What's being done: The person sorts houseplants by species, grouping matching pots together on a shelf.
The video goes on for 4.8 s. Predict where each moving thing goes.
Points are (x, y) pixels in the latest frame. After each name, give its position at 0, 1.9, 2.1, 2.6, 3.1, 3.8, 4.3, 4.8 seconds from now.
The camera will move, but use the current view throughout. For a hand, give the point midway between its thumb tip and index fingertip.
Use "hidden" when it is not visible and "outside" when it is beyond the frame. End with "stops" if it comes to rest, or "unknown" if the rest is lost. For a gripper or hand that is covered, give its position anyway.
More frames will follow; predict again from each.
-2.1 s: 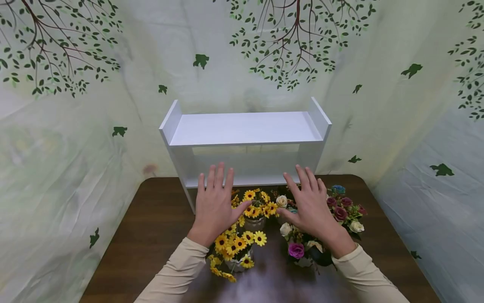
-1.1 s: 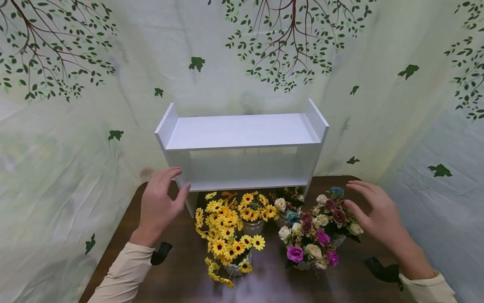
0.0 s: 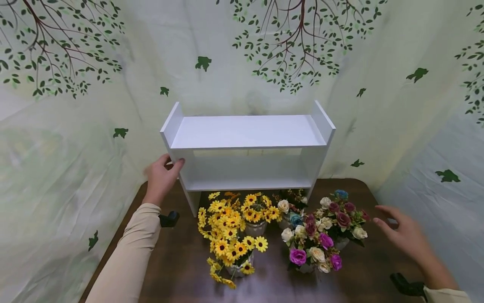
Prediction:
white pot of burgundy and cream roses: (341, 221) (344, 220) (356, 219) (412, 181) (364, 88) (249, 62) (209, 87) (198, 94)
right hand: (366, 213) (332, 240) (345, 232) (388, 186) (338, 111) (243, 85) (207, 105) (196, 113)

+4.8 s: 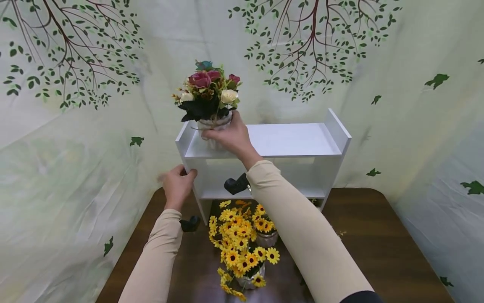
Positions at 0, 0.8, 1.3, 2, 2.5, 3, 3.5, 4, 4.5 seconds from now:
white pot of magenta and peach roses: (327, 266) (327, 266) (327, 266) (327, 266) (327, 266) (327, 266) (327, 266) (333, 253) (333, 253)
right hand: (208, 123) (206, 124) (201, 122) (272, 162) (351, 208) (353, 254) (332, 264) (312, 267) (309, 264)

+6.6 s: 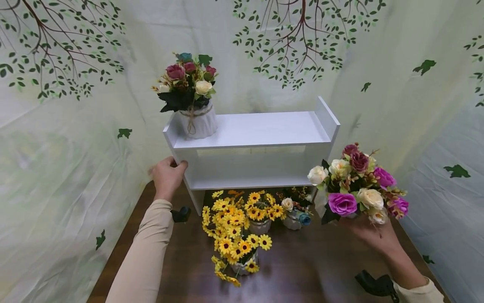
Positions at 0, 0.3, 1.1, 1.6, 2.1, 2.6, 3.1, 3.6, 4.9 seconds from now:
white pot of magenta and peach roses: hidden (349, 148) (281, 56) (260, 68) (248, 90) (239, 96) stops

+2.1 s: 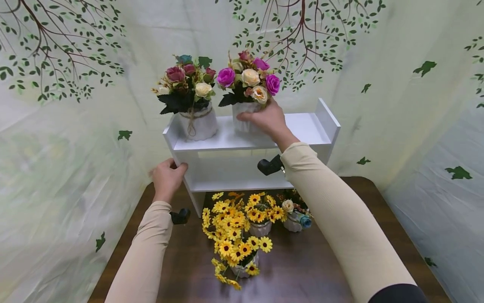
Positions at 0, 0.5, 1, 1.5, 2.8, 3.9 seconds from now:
white pot of magenta and peach roses: (248, 92) (239, 98) stops
right hand: (241, 106) (231, 111) (233, 111) (273, 134) (298, 214) (292, 211)

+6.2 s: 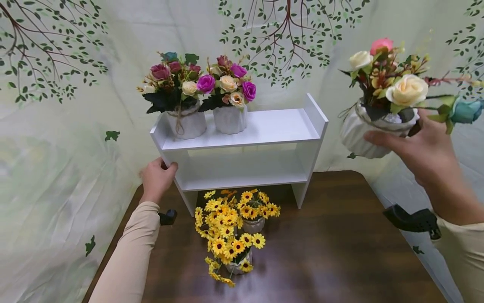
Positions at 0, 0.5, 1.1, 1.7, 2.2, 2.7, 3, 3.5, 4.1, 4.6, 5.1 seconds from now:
white pot of pink, cream and blue roses: (387, 99) (339, 50) (290, 65) (284, 85) (282, 89) (280, 94) stops
right hand: (372, 116) (322, 72) (278, 76) (275, 97) (272, 101) (271, 103) (270, 108) (279, 117) (287, 183) (259, 248) (237, 254)

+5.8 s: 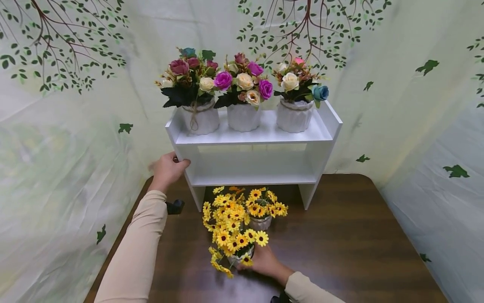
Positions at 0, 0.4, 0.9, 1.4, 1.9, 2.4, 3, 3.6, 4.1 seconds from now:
white pot of yellow sunflowers: (236, 245) (255, 237) (297, 206) (260, 171) (252, 165) (239, 161) (224, 160) (217, 158) (213, 158)
right hand: (236, 250) (256, 246) (290, 216) (260, 189) (249, 173) (233, 170) (217, 166) (214, 158) (211, 158)

